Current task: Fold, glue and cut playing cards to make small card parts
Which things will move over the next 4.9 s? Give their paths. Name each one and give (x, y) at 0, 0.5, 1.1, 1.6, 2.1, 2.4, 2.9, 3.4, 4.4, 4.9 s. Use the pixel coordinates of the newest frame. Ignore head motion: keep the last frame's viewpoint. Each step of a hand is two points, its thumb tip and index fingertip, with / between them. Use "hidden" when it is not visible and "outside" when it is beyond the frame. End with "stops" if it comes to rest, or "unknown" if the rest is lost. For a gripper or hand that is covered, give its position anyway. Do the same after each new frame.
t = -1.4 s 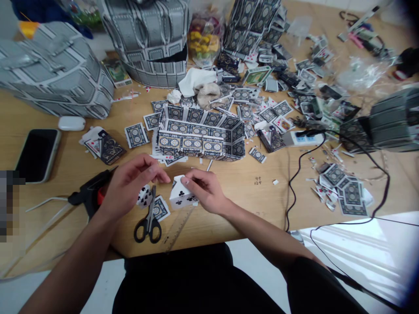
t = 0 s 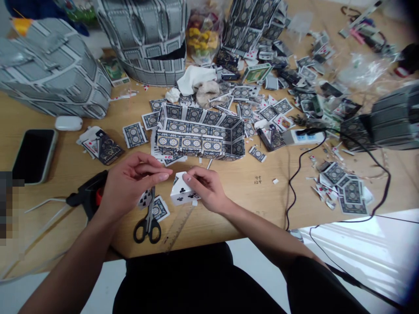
folded clubs playing card piece: (183, 188) (182, 188) (182, 188) (183, 189) (180, 190) (180, 189) (181, 188) (180, 188) (180, 192) (181, 198)
left hand: (169, 174)/(158, 166) (170, 177)/(157, 166) (171, 177)/(159, 166) (173, 179)/(158, 165) (166, 176)/(153, 169) (150, 171)/(147, 167) (155, 175)/(147, 168) (159, 165)/(152, 182) (173, 181)/(177, 177) (179, 193)/(175, 191)
right hand: (182, 177)/(186, 187) (183, 176)/(184, 186) (183, 175)/(186, 186) (181, 177)/(184, 186) (178, 178)/(182, 187) (179, 178)/(183, 187) (179, 176)/(183, 186) (179, 178)/(185, 187) (178, 181)/(182, 189) (174, 192)/(182, 195)

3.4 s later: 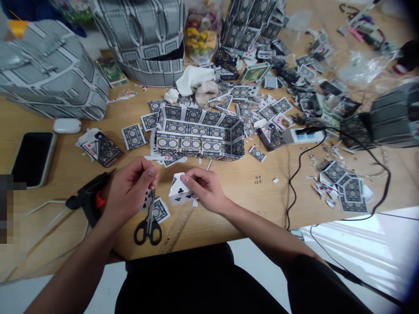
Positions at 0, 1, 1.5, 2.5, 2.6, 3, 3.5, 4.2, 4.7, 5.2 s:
folded clubs playing card piece: (181, 189) (180, 193) (182, 200) (182, 203) (182, 203) (178, 221) (182, 188) (182, 187) (177, 198) (178, 195)
left hand: (159, 166)/(153, 183) (173, 182)/(177, 179) (179, 194)/(175, 192) (171, 183)/(170, 190) (171, 184)/(170, 190) (155, 175)/(156, 180) (156, 170)/(155, 170) (160, 173)/(163, 181) (169, 179)/(168, 188) (158, 172)/(152, 187)
right hand: (179, 179)/(185, 188) (178, 182)/(182, 190) (174, 194)/(182, 197) (176, 194)/(184, 198) (176, 195)/(185, 198) (172, 210)/(178, 212) (182, 179)/(183, 189) (182, 178)/(183, 188) (175, 186)/(179, 194) (178, 182)/(181, 193)

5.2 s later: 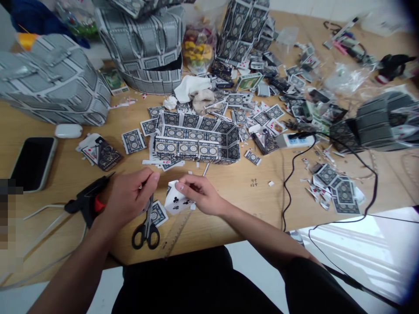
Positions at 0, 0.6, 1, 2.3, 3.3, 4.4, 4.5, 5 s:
folded clubs playing card piece: (176, 198) (176, 195) (176, 195) (177, 189) (173, 194) (177, 197) (179, 191) (177, 203)
black hot glue gun: (87, 198) (87, 198) (87, 198) (87, 198) (92, 195) (127, 210) (127, 212) (128, 214)
left hand: (157, 175)/(151, 190) (156, 175)/(149, 190) (152, 178)/(151, 187) (124, 204)/(123, 212) (104, 208)/(95, 219) (137, 217)/(141, 217) (137, 218)/(142, 219) (141, 219)/(143, 219)
right hand: (175, 185)/(179, 195) (176, 182)/(179, 193) (176, 183)/(178, 193) (175, 183)/(173, 177) (173, 194)/(181, 182) (168, 198)/(181, 178) (169, 195)/(177, 178) (170, 196)/(176, 174)

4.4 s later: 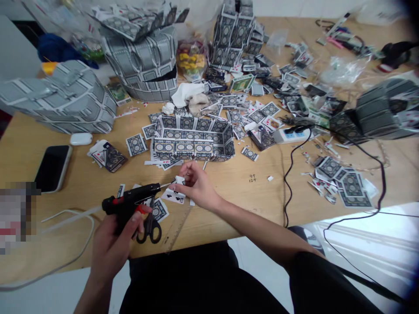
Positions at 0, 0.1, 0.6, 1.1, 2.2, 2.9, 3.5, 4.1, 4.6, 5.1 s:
folded clubs playing card piece: (175, 192) (177, 186) (176, 197) (180, 195) (180, 195) (177, 199) (178, 195) (176, 211) (178, 210) (173, 206)
black hot glue gun: (130, 203) (130, 205) (130, 207) (138, 204) (141, 204) (143, 206) (92, 191) (104, 194) stops
left hand: (139, 210)/(144, 211) (139, 210)/(144, 213) (142, 211)/(146, 213) (148, 210)/(148, 205) (150, 210)/(147, 205) (147, 211)/(141, 202) (106, 197)/(94, 218) (153, 211)/(151, 218) (169, 210)/(167, 224) (166, 207)/(164, 216)
right hand: (166, 192)/(180, 175) (167, 189)/(176, 175) (168, 190)/(174, 171) (167, 193)/(174, 172) (168, 193)/(173, 173) (167, 193)/(175, 176) (163, 198)/(178, 178) (162, 222)/(188, 193) (165, 225)/(188, 191) (164, 220)/(173, 188)

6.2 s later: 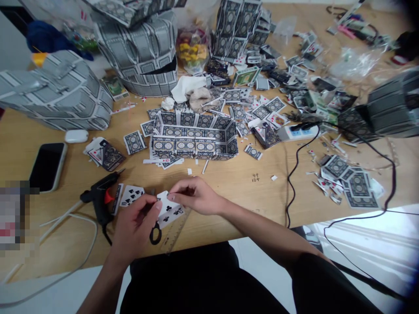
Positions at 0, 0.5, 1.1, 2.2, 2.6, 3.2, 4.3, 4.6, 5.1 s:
folded clubs playing card piece: (169, 209) (169, 212) (169, 215) (173, 173) stops
nine of clubs playing card: (134, 142) (134, 142) (134, 142) (134, 142) (135, 136) (136, 126) (166, 204) (164, 203) (162, 204)
left hand: (160, 204)/(159, 211) (160, 202)/(157, 215) (165, 204)/(164, 215) (119, 164)/(124, 159) unknown
right hand: (164, 205)/(170, 203) (165, 208)/(171, 206) (165, 215)/(182, 214) (186, 179)/(191, 186) (219, 266)/(218, 266) (222, 249)/(223, 249) (164, 221)/(165, 202) (165, 216)/(163, 198) (169, 215)/(158, 206)

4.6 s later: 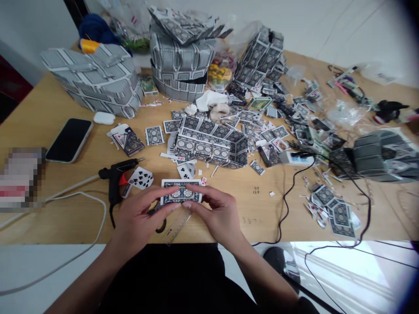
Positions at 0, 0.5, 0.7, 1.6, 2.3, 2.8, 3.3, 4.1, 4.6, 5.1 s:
nine of clubs playing card: (181, 193) (180, 193) (181, 193) (183, 201) (180, 209) (182, 211) (182, 212) (183, 210) (182, 212) (185, 206)
left hand: (176, 202)/(179, 188) (174, 200)/(178, 192) (174, 199)/(179, 193) (174, 201)/(178, 196) (176, 208)/(180, 203) (173, 210)/(182, 205) (173, 211)/(182, 208) (173, 208)/(181, 207) (173, 204)/(172, 212) (167, 198)/(169, 205)
right hand: (182, 203)/(184, 187) (188, 203)/(182, 192) (190, 201)/(183, 193) (188, 203)/(182, 197) (190, 210)/(180, 202) (190, 213)/(179, 207) (190, 213)/(182, 211) (188, 210)/(186, 208) (188, 205)/(190, 209) (198, 194)/(197, 207)

